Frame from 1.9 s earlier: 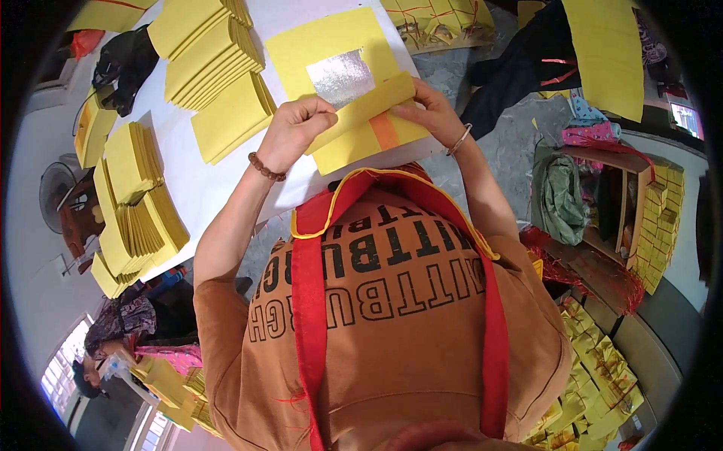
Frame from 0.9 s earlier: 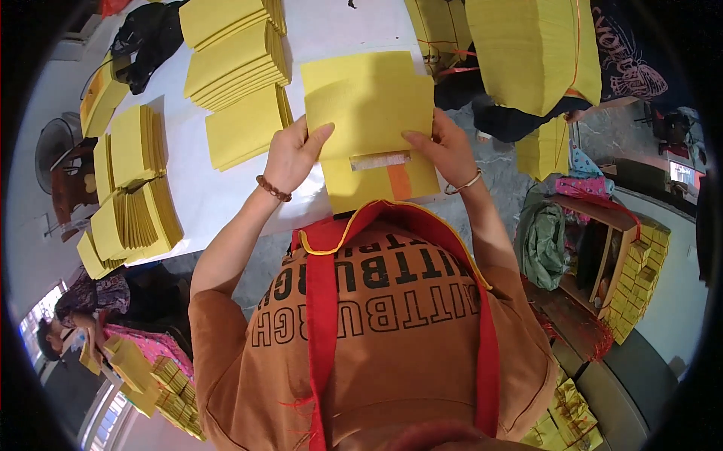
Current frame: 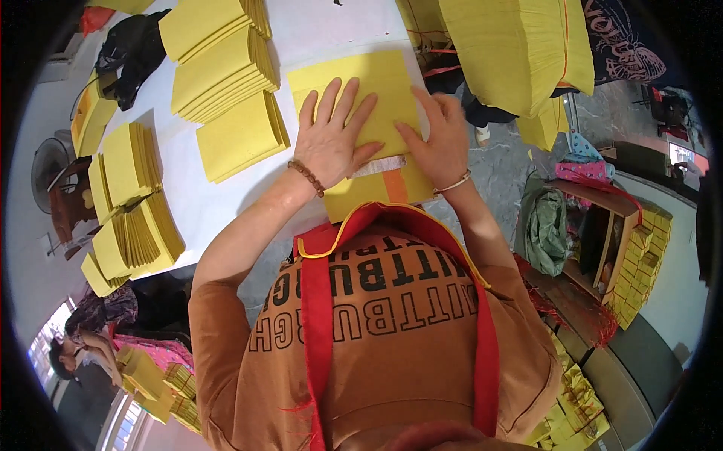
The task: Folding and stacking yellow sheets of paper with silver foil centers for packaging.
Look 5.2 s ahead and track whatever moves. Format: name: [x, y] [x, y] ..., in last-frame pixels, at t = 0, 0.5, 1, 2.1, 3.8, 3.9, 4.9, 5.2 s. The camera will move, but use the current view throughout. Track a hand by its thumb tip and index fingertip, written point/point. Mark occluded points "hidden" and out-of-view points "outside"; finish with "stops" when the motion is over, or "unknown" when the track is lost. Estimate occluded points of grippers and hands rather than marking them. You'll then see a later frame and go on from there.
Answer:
yellow foil-centered paper sheets: [364, 122] [356, 125] [369, 111] [251, 131] [237, 132] stops
yellow foil-centered paper sheets: hidden hidden hidden [382, 123] [363, 124] [363, 123] [366, 127] [371, 128]
left hand: [377, 147]/[373, 98] [334, 156]/[338, 119] [353, 139]/[370, 113] [278, 157]/[256, 126] [360, 180]/[358, 180] [360, 179]/[358, 180] [317, 170]/[341, 152] [323, 167]/[324, 159]
right hand: [403, 128]/[415, 93] [351, 154]/[347, 111] [476, 101]/[471, 82] [457, 117]/[454, 103] [433, 136]/[416, 139] [434, 137]/[416, 139] [419, 158]/[413, 147] [412, 160]/[406, 150]

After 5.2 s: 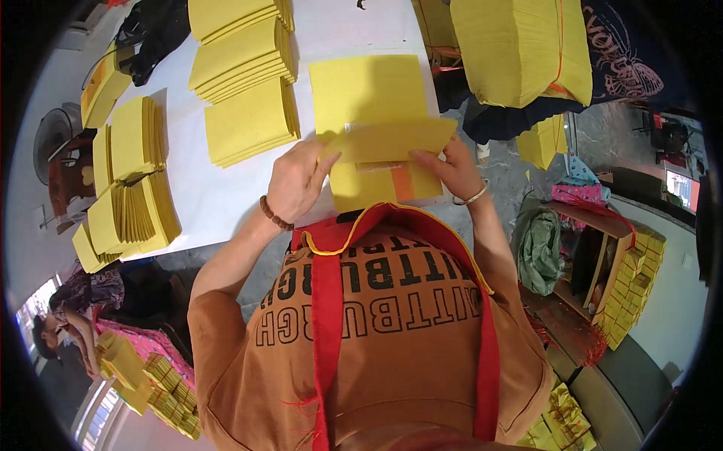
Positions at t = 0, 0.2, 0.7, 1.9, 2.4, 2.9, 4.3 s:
yellow foil-centered paper sheets: [378, 126] [374, 119] [367, 118] [373, 111] [371, 99] [375, 102] [248, 126]
left hand: [330, 157]/[332, 150] [330, 128]/[327, 132] [331, 119]/[323, 114] [361, 131]/[370, 84] [327, 150]/[368, 107] [323, 122]/[353, 92] [251, 144]/[240, 114]
right hand: [416, 159]/[410, 149] [410, 136]/[411, 119] [410, 130]/[409, 115] [355, 156]/[349, 117] [346, 138]/[360, 72] [452, 83]/[450, 59] [235, 118]/[272, 88]

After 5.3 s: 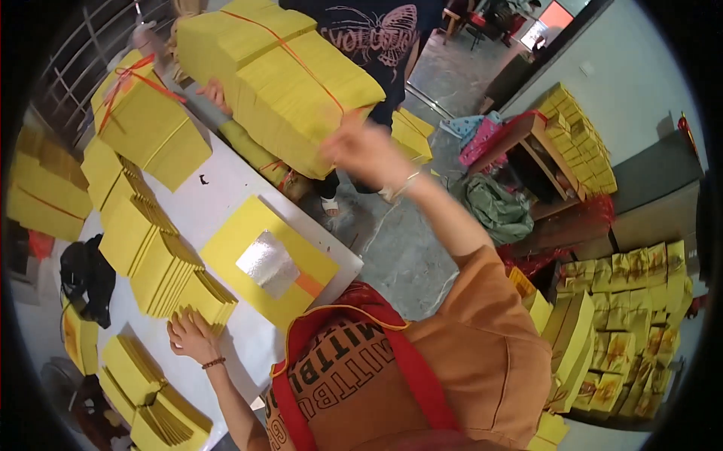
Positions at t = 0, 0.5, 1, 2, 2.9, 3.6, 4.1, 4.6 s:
stack of unfolded yellow foil sheets: [269, 265] [269, 265] [275, 264] [272, 261] [275, 260] [296, 285] stops
left hand: [194, 317]/[182, 310] [250, 295]/[226, 283] [248, 306]/[247, 287] [269, 305]/[258, 294] [249, 308]/[250, 293] [305, 307]/[288, 280] [299, 304]/[289, 288] [267, 285]/[271, 286]
right hand: [331, 157]/[324, 148] [316, 223]/[308, 198] [305, 225]/[294, 234] [285, 189]/[273, 125] [309, 214]/[294, 212] [300, 252]/[284, 250] [303, 227]/[296, 241] [310, 237]/[291, 229]

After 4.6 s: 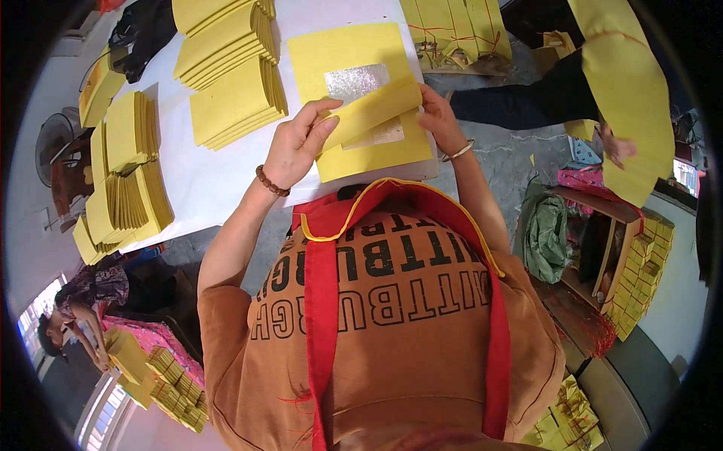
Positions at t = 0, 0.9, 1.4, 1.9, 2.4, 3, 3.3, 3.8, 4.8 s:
left hand: [333, 119]/[335, 123] [352, 155]/[364, 133] [356, 161]/[359, 141] [327, 146]/[315, 97] [313, 128]/[331, 104] [328, 120]/[320, 123] [330, 114]/[327, 107] [324, 111]/[321, 106] [358, 130]/[356, 100]
right hand: [416, 108]/[401, 86] [409, 102]/[399, 87] [411, 99]/[399, 88] [401, 112]/[396, 91] [407, 124]/[399, 109] [396, 123]/[392, 104] [400, 126]/[399, 103] [397, 126]/[400, 104] [353, 140]/[355, 96]

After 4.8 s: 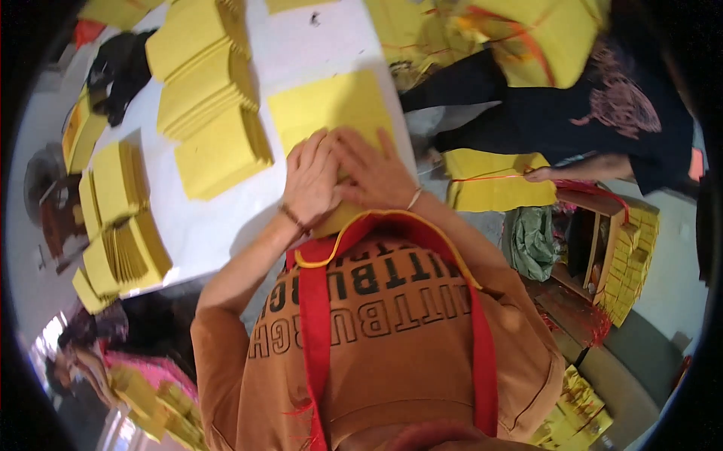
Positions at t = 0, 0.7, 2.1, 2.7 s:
yellow foil-centered paper sheets: [342, 152] [335, 142] [225, 152] [216, 155]
left hand: [340, 177]/[336, 148] [323, 193]/[339, 165] [245, 176]/[230, 147] [245, 174]/[220, 141]
right hand: [337, 189]/[334, 145] [348, 172]/[338, 125] [408, 143]/[403, 131] [389, 159]/[384, 147]

